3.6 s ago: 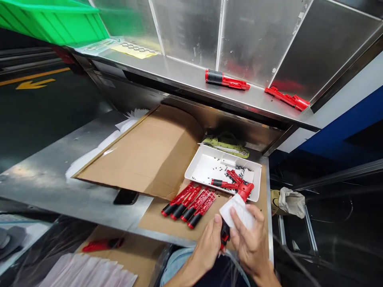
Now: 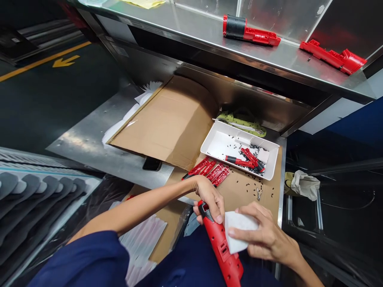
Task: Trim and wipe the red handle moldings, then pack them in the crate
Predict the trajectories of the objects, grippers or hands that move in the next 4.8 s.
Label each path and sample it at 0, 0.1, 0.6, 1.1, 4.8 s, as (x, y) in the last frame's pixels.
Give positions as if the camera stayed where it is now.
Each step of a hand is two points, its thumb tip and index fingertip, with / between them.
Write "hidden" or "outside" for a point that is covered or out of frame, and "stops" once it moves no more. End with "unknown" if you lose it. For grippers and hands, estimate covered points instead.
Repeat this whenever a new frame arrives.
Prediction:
white sponge block: (241, 230) (249, 246) (241, 236) (271, 207) hidden
red handle molding with black grip: (220, 246) (219, 245) (215, 244) (219, 219) hidden
left hand: (220, 229)/(231, 234) (220, 229)/(219, 243) (218, 232)/(214, 250) (214, 217)/(226, 215) unknown
right hand: (248, 250)/(232, 244) (249, 249)/(233, 241) (245, 256)/(232, 244) (270, 221)/(261, 202) unknown

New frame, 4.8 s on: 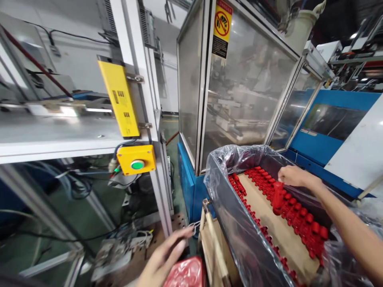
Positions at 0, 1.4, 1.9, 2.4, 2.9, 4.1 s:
plain red handle molding: (278, 197) hidden outside outside (40, 98) (40, 110)
right hand: (279, 179)/(282, 183) outside outside outside (42, 107)/(64, 106) (25, 99)/(58, 104)

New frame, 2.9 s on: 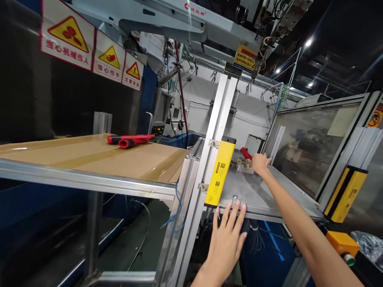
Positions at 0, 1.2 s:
left hand: (240, 228)/(246, 206) (237, 241)/(245, 216)

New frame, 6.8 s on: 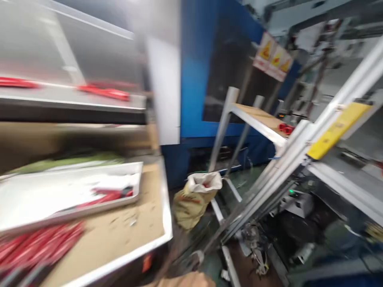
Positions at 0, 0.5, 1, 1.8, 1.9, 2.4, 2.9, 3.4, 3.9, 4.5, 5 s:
red handle molding with black grip: hidden (40, 279) (40, 279) (56, 266) (56, 267) outside outside outside outside outside outside
red handle molding with black grip: hidden outside outside outside outside outside outside outside outside outside (4, 286)

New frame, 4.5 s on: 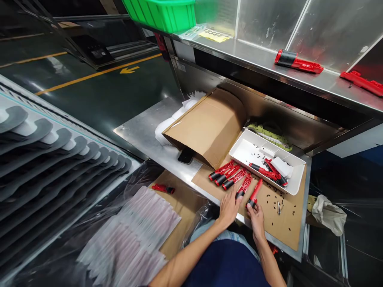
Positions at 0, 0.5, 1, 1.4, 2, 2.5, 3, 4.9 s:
white sponge block: (282, 167) (282, 167) (282, 167) (282, 167) (282, 167) (282, 167) (277, 163) (253, 180)
red handle molding with black grip: (255, 194) (258, 184) stops
red handle molding with black grip: (234, 179) (236, 179) (242, 189) (249, 200) (243, 203) (247, 197) (243, 186) hidden
red handle molding with black grip: (227, 175) (229, 173) (229, 174) (234, 193) (231, 199) (237, 177) (244, 165) (244, 165)
left hand: (240, 195)/(237, 184) (222, 180)/(225, 174) (225, 183)/(226, 177) (227, 199)/(237, 203) (224, 205)/(234, 210) (238, 189)/(234, 179) (244, 196)/(240, 177) unknown
right hand: (248, 204)/(251, 201) (218, 187)/(228, 180) unknown

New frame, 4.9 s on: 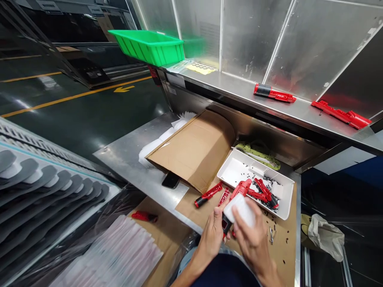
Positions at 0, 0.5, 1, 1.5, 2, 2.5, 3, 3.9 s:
white sponge block: (239, 210) (267, 187) (256, 210) (253, 213) (264, 241) (247, 272) (243, 283) (256, 269)
red handle molding with black grip: hidden (237, 210) (235, 210) (234, 209) (217, 276) outside (215, 284) outside
right hand: (242, 216)/(236, 200) (263, 198)/(264, 183) (256, 221)/(251, 204) (254, 220)/(247, 204) (274, 251)/(256, 236) outside/(233, 276) outside (257, 285)/(242, 264)

